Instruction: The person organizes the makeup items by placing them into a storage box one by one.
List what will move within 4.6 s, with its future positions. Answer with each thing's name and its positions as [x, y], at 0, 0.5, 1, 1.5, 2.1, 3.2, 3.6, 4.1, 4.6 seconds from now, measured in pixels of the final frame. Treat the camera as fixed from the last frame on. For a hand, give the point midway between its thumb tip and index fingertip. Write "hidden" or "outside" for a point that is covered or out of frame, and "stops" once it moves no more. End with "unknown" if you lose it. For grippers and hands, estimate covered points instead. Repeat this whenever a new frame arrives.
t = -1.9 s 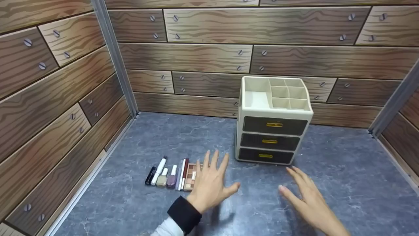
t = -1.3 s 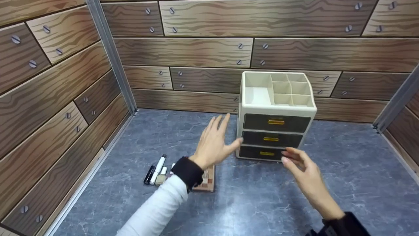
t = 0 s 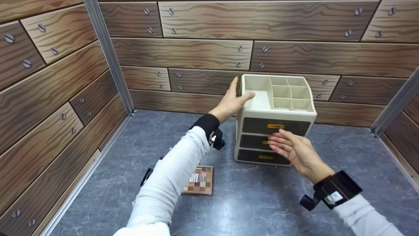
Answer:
smoky translucent drawer with gold handle: [276, 127] [276, 126] [275, 127] [275, 128] [276, 134] [279, 149] stops
left hand: [249, 89] [252, 92] [250, 94] [249, 94] [249, 95] [249, 95] [249, 94] [252, 98] [232, 105]
right hand: [281, 135] [278, 130] [278, 127] [279, 130] [281, 139] [284, 158] stops

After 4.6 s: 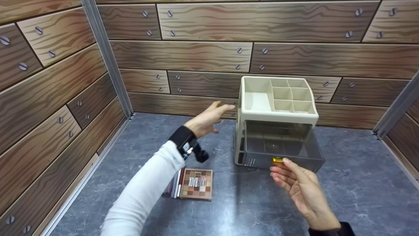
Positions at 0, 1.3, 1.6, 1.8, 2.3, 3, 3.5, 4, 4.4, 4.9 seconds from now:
black lipstick tube: [144, 182] [144, 182] [144, 182] [144, 184] [144, 183] [150, 169] [167, 158] [180, 154] [199, 149] [217, 143]
left hand: [232, 108] [162, 164] [157, 173] [155, 177] [154, 178] [160, 164] [177, 153] [189, 148] [207, 144] [225, 137]

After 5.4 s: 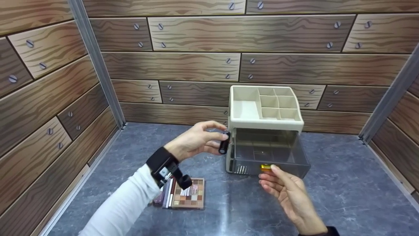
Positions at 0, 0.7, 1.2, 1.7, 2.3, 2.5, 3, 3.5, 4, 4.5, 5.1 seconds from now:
black lipstick tube: [225, 143] [241, 136] [252, 140] [258, 146] [259, 152] [261, 155] [266, 156] stops
left hand: [232, 137] [248, 133] [260, 138] [267, 143] [270, 151] [270, 153] [274, 152] [260, 136] [221, 131] [197, 142] [175, 158]

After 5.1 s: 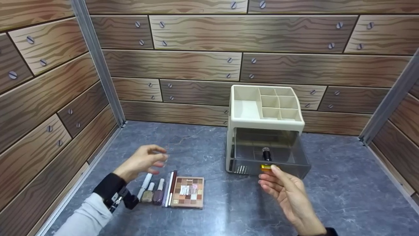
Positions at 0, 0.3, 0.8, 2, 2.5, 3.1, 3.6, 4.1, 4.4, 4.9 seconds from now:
white cosmetic tube with dark tip: [145, 186] [145, 186] [145, 186] [144, 185] [143, 180] [162, 170] [176, 160] [198, 157] [206, 154] [225, 147]
left hand: [175, 157] [166, 163] [157, 174] [152, 186] [154, 181] [171, 170] [185, 162] [206, 157] [214, 152] [231, 140]

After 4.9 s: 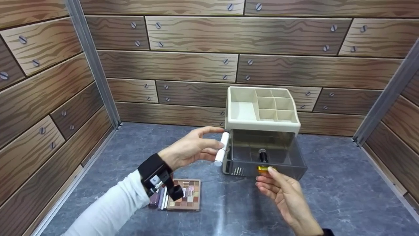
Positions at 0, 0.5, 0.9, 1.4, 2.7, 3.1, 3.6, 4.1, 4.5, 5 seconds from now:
white cosmetic tube with dark tip: [222, 149] [234, 147] [240, 144] [247, 145] [258, 154] [255, 155] stops
left hand: [228, 141] [240, 139] [246, 140] [253, 143] [259, 147] [259, 145] [250, 138] [230, 134] [214, 141] [195, 153]

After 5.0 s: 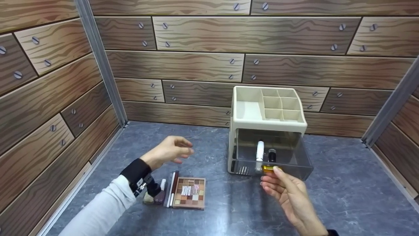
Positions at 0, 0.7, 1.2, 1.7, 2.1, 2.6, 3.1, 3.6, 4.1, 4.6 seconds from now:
beige nail polish bottle: [149, 198] [149, 198] [149, 198] [149, 198] [148, 197] [146, 199] [147, 195] [153, 186] [163, 175] [180, 164]
left hand: [200, 152] [183, 167] [170, 177] [165, 187] [161, 190] [158, 193] [158, 189] [165, 182] [177, 169] [194, 160]

